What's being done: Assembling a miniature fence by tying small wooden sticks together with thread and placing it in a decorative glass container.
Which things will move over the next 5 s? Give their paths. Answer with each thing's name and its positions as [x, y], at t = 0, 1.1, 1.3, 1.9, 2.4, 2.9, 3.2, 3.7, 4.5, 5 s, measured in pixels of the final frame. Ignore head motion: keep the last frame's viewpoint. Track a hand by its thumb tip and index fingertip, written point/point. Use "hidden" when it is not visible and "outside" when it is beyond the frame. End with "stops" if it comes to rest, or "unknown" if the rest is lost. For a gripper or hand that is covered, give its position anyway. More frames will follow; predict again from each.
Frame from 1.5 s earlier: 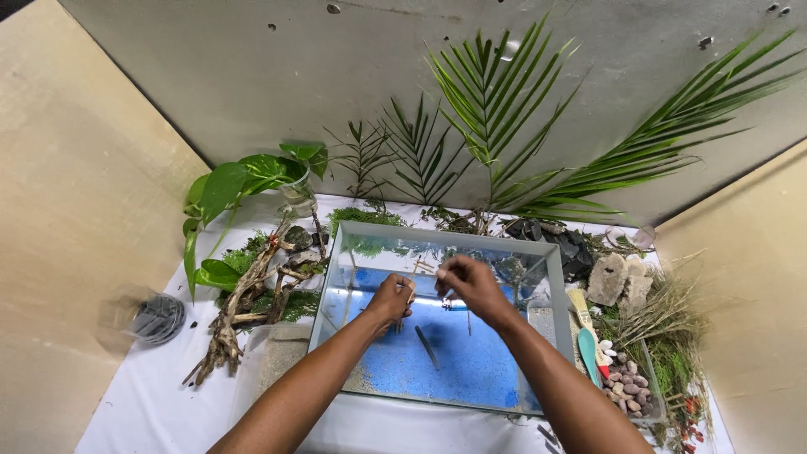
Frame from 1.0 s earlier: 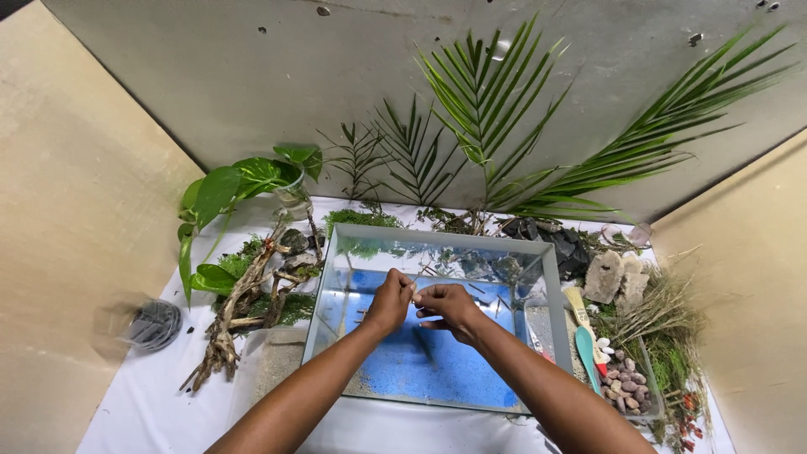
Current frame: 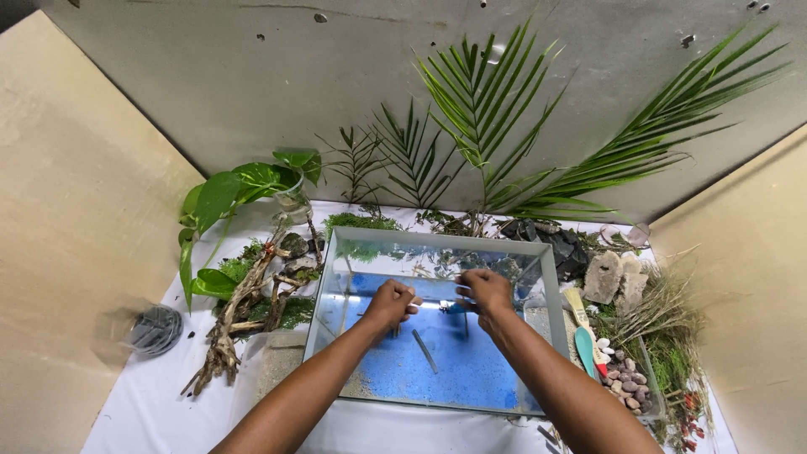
miniature wooden stick fence tied with thread: [451, 279] [432, 270] [431, 270] [433, 272] [433, 274] [437, 272] [432, 276] [436, 283] stops
left hand: [413, 289]/[409, 290] [426, 288]/[422, 291] [426, 289]/[423, 292] [429, 290]/[425, 292] [427, 293]/[423, 294] [423, 289]/[421, 294] [426, 294]/[423, 296] [431, 297]/[426, 300] [432, 301]/[427, 301] [424, 299]/[422, 300]
right hand: [464, 277]/[466, 274] [437, 277]/[439, 282] [437, 277]/[439, 284] [435, 279]/[438, 285] [436, 279]/[440, 289] [450, 267]/[449, 282] [432, 273]/[439, 269] [425, 281]/[431, 282] [425, 281]/[431, 282] [454, 255]/[443, 277]

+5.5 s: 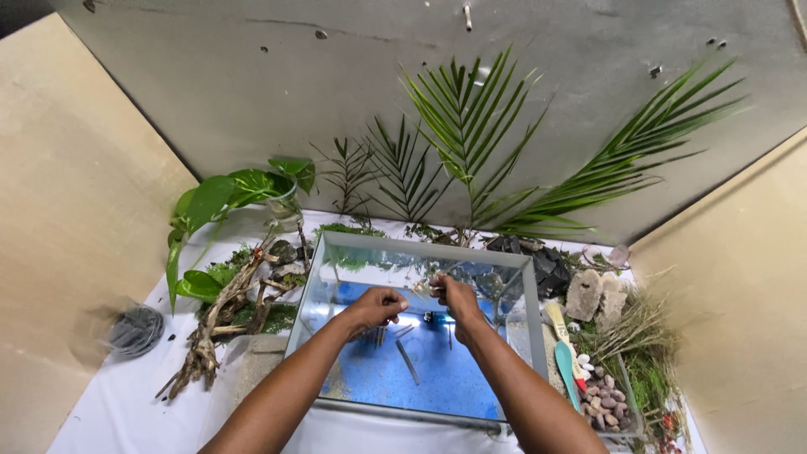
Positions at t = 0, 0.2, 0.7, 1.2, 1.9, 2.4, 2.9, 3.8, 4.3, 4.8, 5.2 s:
miniature wooden stick fence tied with thread: [424, 290] [424, 292] [421, 297] [419, 300] [418, 300] [420, 304] [420, 309] [417, 310] stops
right hand: [440, 275]/[429, 283] [445, 282]/[432, 291] [428, 280]/[426, 289] [432, 283]/[427, 292] [421, 289]/[422, 294] [416, 291]/[419, 296] [411, 293]/[418, 304] [408, 302]/[414, 307] [416, 284]/[422, 301] [410, 298]/[420, 306] [409, 297]/[418, 306]

